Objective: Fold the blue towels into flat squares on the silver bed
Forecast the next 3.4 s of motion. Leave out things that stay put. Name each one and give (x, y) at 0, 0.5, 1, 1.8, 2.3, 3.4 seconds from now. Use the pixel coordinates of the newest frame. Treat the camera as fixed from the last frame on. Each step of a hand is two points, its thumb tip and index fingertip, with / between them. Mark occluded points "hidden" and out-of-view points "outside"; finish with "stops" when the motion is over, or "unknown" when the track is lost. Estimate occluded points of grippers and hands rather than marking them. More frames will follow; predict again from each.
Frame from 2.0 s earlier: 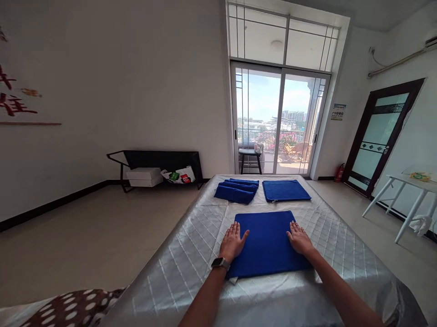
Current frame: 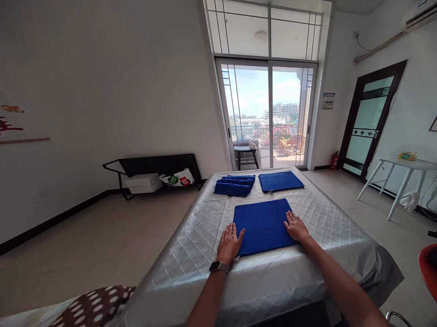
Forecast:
left hand: (243, 231)/(234, 224) (242, 231)/(234, 224) (242, 232)/(234, 225) (241, 235)/(236, 226) (239, 232)/(234, 224) (234, 247)/(229, 235)

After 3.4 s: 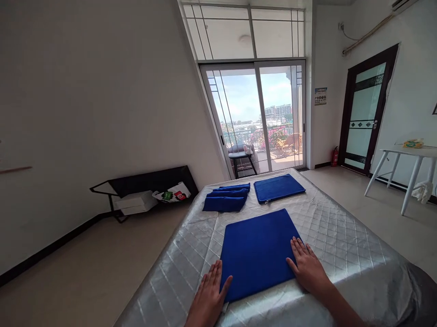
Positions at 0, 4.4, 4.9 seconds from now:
folded blue towel: (259, 252) (269, 282) (262, 272)
right hand: (285, 256)/(288, 239) (337, 242)/(325, 233) (355, 241)/(337, 231)

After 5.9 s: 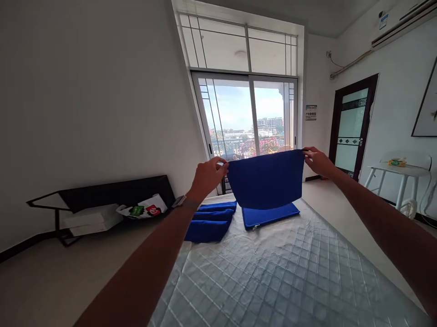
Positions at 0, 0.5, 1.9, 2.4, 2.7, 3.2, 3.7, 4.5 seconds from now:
folded blue towel: (266, 179) (266, 207) (267, 207) (268, 206) (268, 207) (268, 209) (250, 297) outside
left hand: (229, 162)/(228, 165) (246, 225)/(248, 225) (248, 224)/(244, 226) (251, 220)/(246, 218) (249, 221)/(247, 221) (249, 225)/(250, 224) outside outside
right hand: (306, 153)/(300, 152) (296, 212)/(291, 212) (296, 211)/(294, 209) (296, 210)/(294, 207) (296, 209)/(294, 206) (299, 209)/(294, 208) (312, 325)/(302, 307) outside

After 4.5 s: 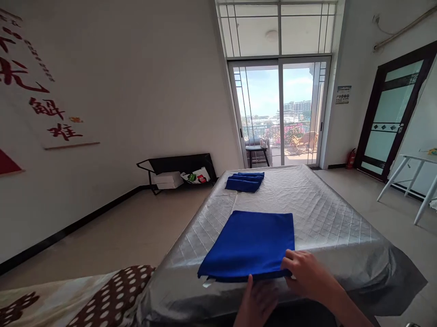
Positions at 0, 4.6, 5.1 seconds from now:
right hand: (289, 276)/(283, 276) (248, 280)/(243, 286) (248, 279)/(242, 287)

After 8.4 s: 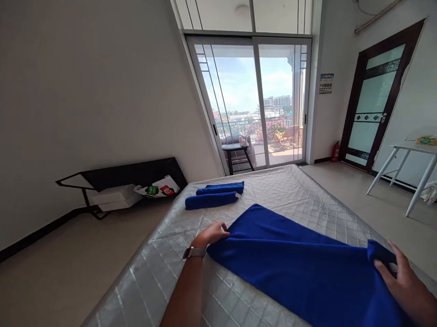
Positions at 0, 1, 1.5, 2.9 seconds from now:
long blue towel: (297, 263) (297, 264) (298, 268) (290, 277)
left hand: (231, 233)/(227, 232) (313, 294)/(313, 299) (325, 294)/(321, 289) (241, 255)/(244, 248)
right hand: (374, 248)/(384, 236) (347, 276)/(336, 257) (349, 273)/(334, 253) (354, 273)/(340, 260)

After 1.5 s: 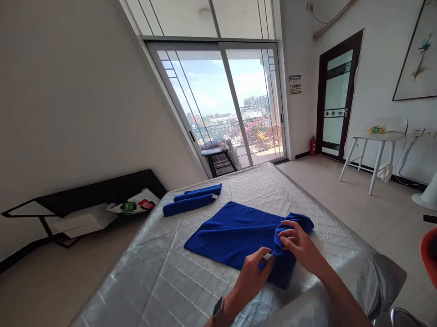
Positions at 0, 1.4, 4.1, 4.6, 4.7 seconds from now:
long blue towel: (246, 238) (242, 238) (199, 213) (216, 248) (228, 249)
left hand: (273, 256)/(273, 254) (195, 233)/(200, 230) (59, 276)/(71, 258) outside unknown
right hand: (282, 235)/(278, 225) (291, 236)/(286, 230) (287, 177)/(289, 178) (296, 232)/(294, 237) (302, 237)/(300, 239)

